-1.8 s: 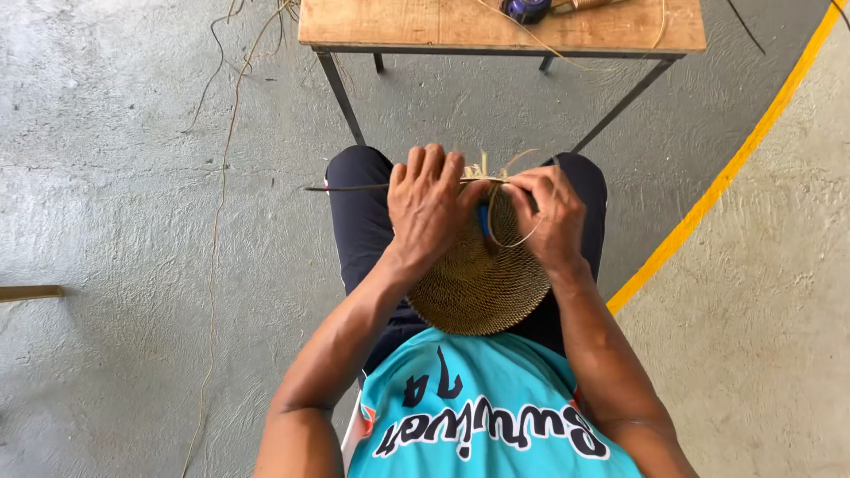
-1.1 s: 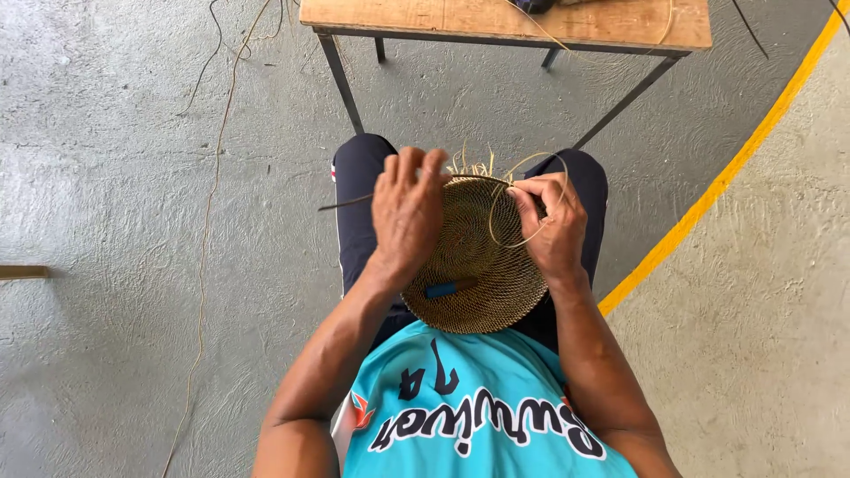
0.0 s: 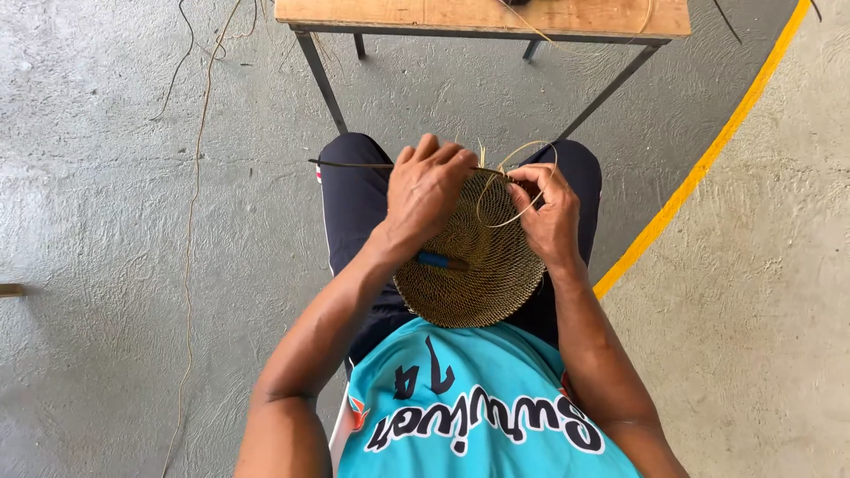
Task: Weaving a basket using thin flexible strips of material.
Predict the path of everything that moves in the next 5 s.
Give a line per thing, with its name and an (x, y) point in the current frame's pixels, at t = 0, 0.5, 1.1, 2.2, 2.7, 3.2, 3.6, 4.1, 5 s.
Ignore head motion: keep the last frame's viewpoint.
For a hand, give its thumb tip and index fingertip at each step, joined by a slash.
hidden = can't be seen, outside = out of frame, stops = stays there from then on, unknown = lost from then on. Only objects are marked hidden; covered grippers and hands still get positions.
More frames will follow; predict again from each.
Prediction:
thin pale weaving strip: (531, 203) (561, 105) (521, 81) (511, 218) (491, 174) (517, 209) (525, 216) (522, 213) (526, 134)
dark thin core strip: (356, 165) (367, 156) (366, 157) (363, 161) (368, 148) (371, 157) (371, 158) (371, 159) (359, 162)
left hand: (469, 173)/(471, 162) (482, 177)/(493, 162) (477, 173)/(500, 162) (476, 171)/(495, 160) (489, 176)/(492, 160) (481, 170)/(492, 149) (482, 169)/(491, 149) (484, 170)/(491, 150) (468, 163)/(471, 164)
right hand: (506, 184)/(514, 175) (507, 172)/(513, 167) (513, 150)/(523, 145) (578, 253)/(568, 264) (561, 152)/(563, 131) (506, 153)/(508, 148) (506, 157)/(501, 156) (497, 164)/(498, 163) (488, 208)/(494, 199)

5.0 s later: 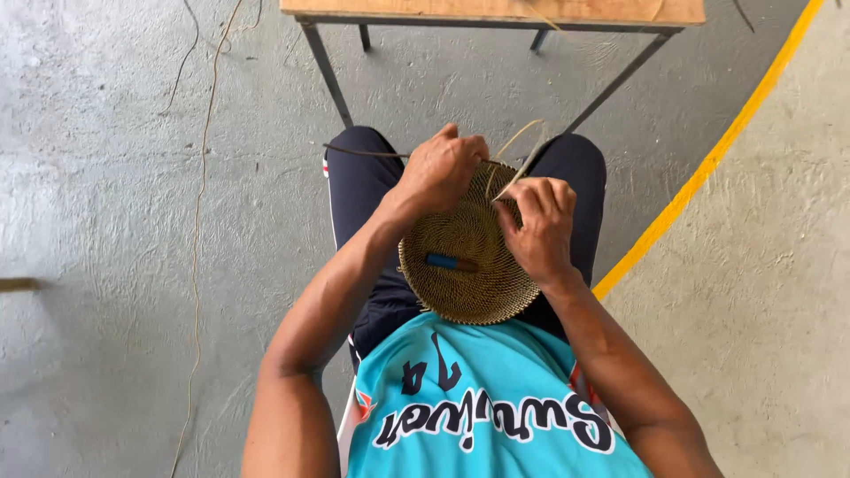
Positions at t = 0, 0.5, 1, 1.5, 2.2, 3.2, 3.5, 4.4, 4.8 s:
thin pale weaving strip: (537, 127) (549, 98) (504, 106) (503, 104) (510, 243) (527, 209) (526, 215) (523, 203) (521, 195)
dark thin core strip: (368, 154) (374, 155) (371, 157) (368, 154) (363, 135) (380, 145) stops
left hand: (476, 157)/(479, 158) (483, 167)/(491, 157) (482, 163)/(498, 148) (483, 157)/(494, 142) (471, 155)/(483, 144) (490, 164)/(505, 143) (494, 162)/(506, 144) (493, 166)/(507, 142) (495, 161)/(500, 144)
right hand: (497, 201)/(503, 192) (509, 146)/(515, 143) (497, 175)/(506, 166) (483, 214)/(493, 207) (600, 227)/(626, 193) (520, 150)/(522, 145) (514, 155)/(514, 149) (506, 164)/(503, 165) (504, 161)/(504, 160)

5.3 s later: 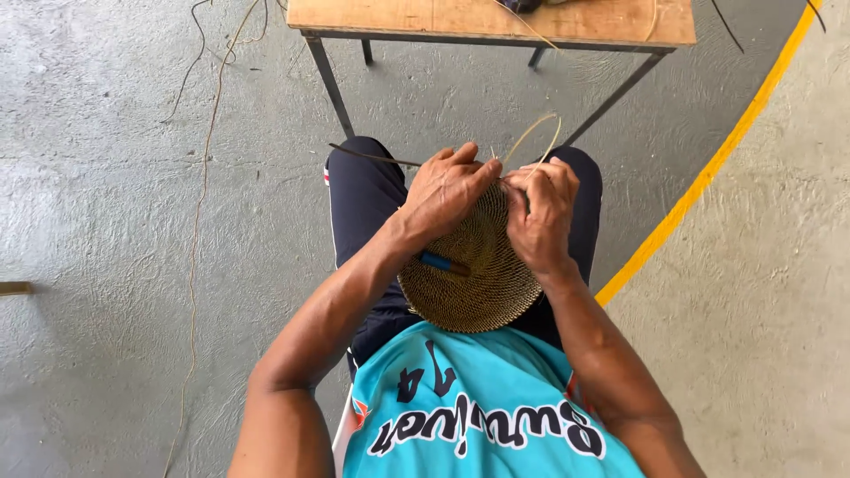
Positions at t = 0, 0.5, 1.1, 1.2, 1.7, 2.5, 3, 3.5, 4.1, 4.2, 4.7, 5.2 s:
thin pale weaving strip: (547, 118) (499, 107) (505, 115) (498, 130) (478, 221) (496, 201) (519, 210) (516, 219) (522, 217) (525, 215) (521, 217) (526, 183)
dark thin core strip: (375, 158) (377, 159) (375, 158) (372, 159) (369, 160) (373, 161) (377, 165) (378, 163) (365, 205) (362, 192) (367, 218) (373, 179)
left hand: (487, 184)/(496, 165) (483, 182)/(502, 168) (486, 169)/(494, 156) (478, 166)/(492, 150) (480, 170)/(491, 153) (482, 179)/(505, 142) (480, 180)/(505, 136) (481, 177)/(502, 137) (469, 184)/(452, 167) (469, 186)/(452, 161) (477, 185)/(471, 149) (474, 168)/(475, 163)
right hand: (502, 182)/(508, 181) (512, 153)/(520, 149) (479, 218)/(490, 217) (472, 249)/(493, 237) (460, 264)/(446, 260) (520, 157)/(522, 148) (518, 146)/(523, 143) (500, 170)/(502, 171) (517, 176)/(526, 169) (514, 177)/(523, 170) (502, 185)/(512, 179) (504, 195)/(515, 170)

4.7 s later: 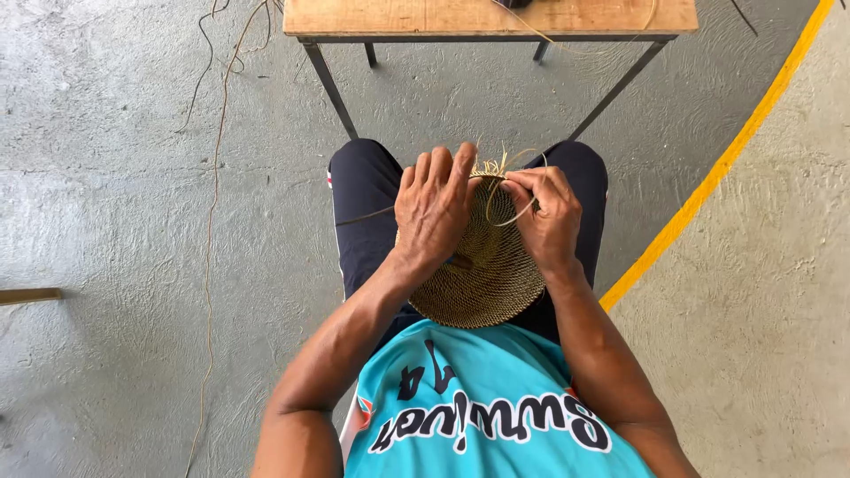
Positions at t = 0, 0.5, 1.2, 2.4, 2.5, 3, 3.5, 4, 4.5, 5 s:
thin pale weaving strip: (522, 212) (528, 179) (532, 113) (486, 199) (512, 203) (509, 212) (508, 201) (511, 113) (486, 122) (485, 178)
dark thin core strip: (367, 216) (374, 177) (376, 170) (371, 180) (372, 180) (373, 181) (373, 177) (377, 173) (373, 175) (369, 174)
left hand: (477, 181)/(469, 145) (475, 165)/(476, 159) (481, 168)/(481, 160) (475, 171)/(475, 162) (475, 173)/(475, 163) (476, 171)/(474, 165) (481, 171)/(481, 163) (477, 177)/(500, 159) (481, 176)/(490, 159) (478, 172)/(489, 158)
right hand: (502, 181)/(512, 174) (506, 191)/(516, 165) (490, 178)/(496, 173) (509, 154)/(509, 144) (507, 151)/(510, 141) (497, 155)/(499, 152) (498, 185)/(504, 173) (496, 151)/(501, 146) (486, 182)/(489, 171) (471, 221)/(469, 211)

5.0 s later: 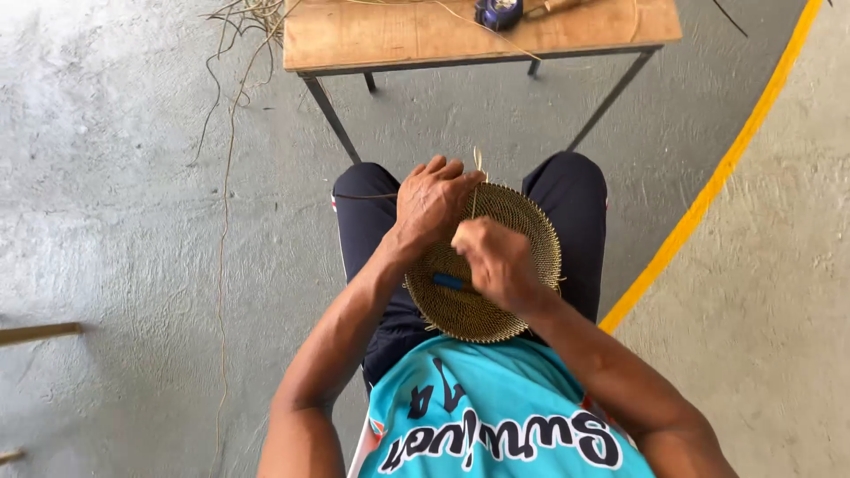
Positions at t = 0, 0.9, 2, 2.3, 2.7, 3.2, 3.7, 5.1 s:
thin pale weaving strip: (475, 193) (510, 233) (513, 231) (516, 226) (513, 233) (515, 240) (507, 222) (502, 143)
dark thin core strip: (367, 197) (382, 182) (391, 193) (391, 194) (389, 195) (388, 197) (382, 188) (386, 195)
left hand: (471, 187)/(481, 173) (484, 191)/(494, 165) (485, 196)/(489, 177) (486, 200)/(489, 181) (483, 198)/(485, 184) (481, 200)/(482, 187) (475, 192)/(481, 178) (482, 200)/(500, 183)
right hand: (466, 234)/(462, 225) (514, 165)/(514, 158) (501, 180)/(500, 179) (503, 184)/(502, 183) (499, 188)/(500, 188) (498, 188)/(499, 189) (513, 187)/(512, 175) (497, 173)/(502, 170)

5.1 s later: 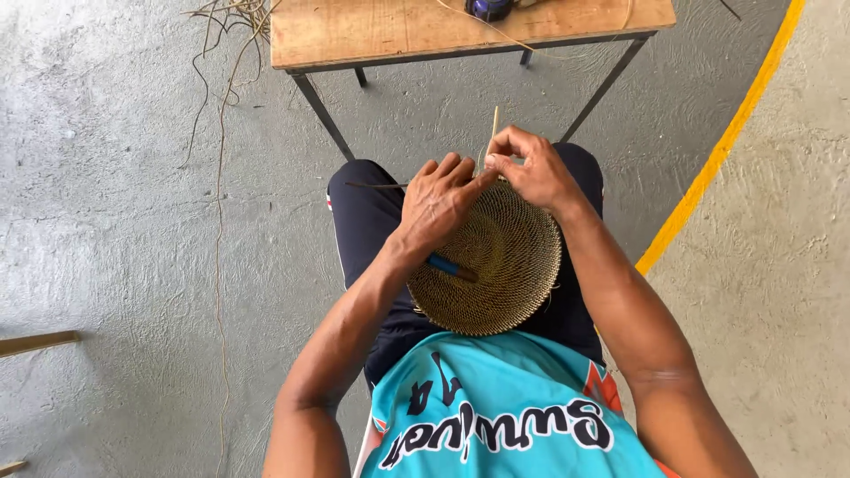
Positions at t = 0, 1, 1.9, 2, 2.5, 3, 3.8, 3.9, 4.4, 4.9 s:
thin pale weaving strip: (494, 130) (479, 129) (503, 250) (496, 236) (506, 223) (508, 229) (506, 223) (506, 224) (506, 219) (510, 121)
left hand: (475, 189)/(493, 171) (474, 173)/(477, 156) (461, 192)/(478, 172) (462, 191)/(478, 155) (460, 190)/(478, 155) (467, 188)/(473, 164) (464, 196)/(467, 180) (466, 195)/(465, 181) (466, 191)/(464, 180) (464, 185)/(460, 172)
right hand: (490, 161)/(495, 157) (475, 207)/(485, 184) (538, 177)/(530, 166) (517, 166)/(516, 147) (490, 164)/(491, 159) (490, 169)/(491, 165) (490, 178)/(488, 179) (487, 180)/(486, 180) (483, 179)/(487, 177) (477, 190)/(484, 178)

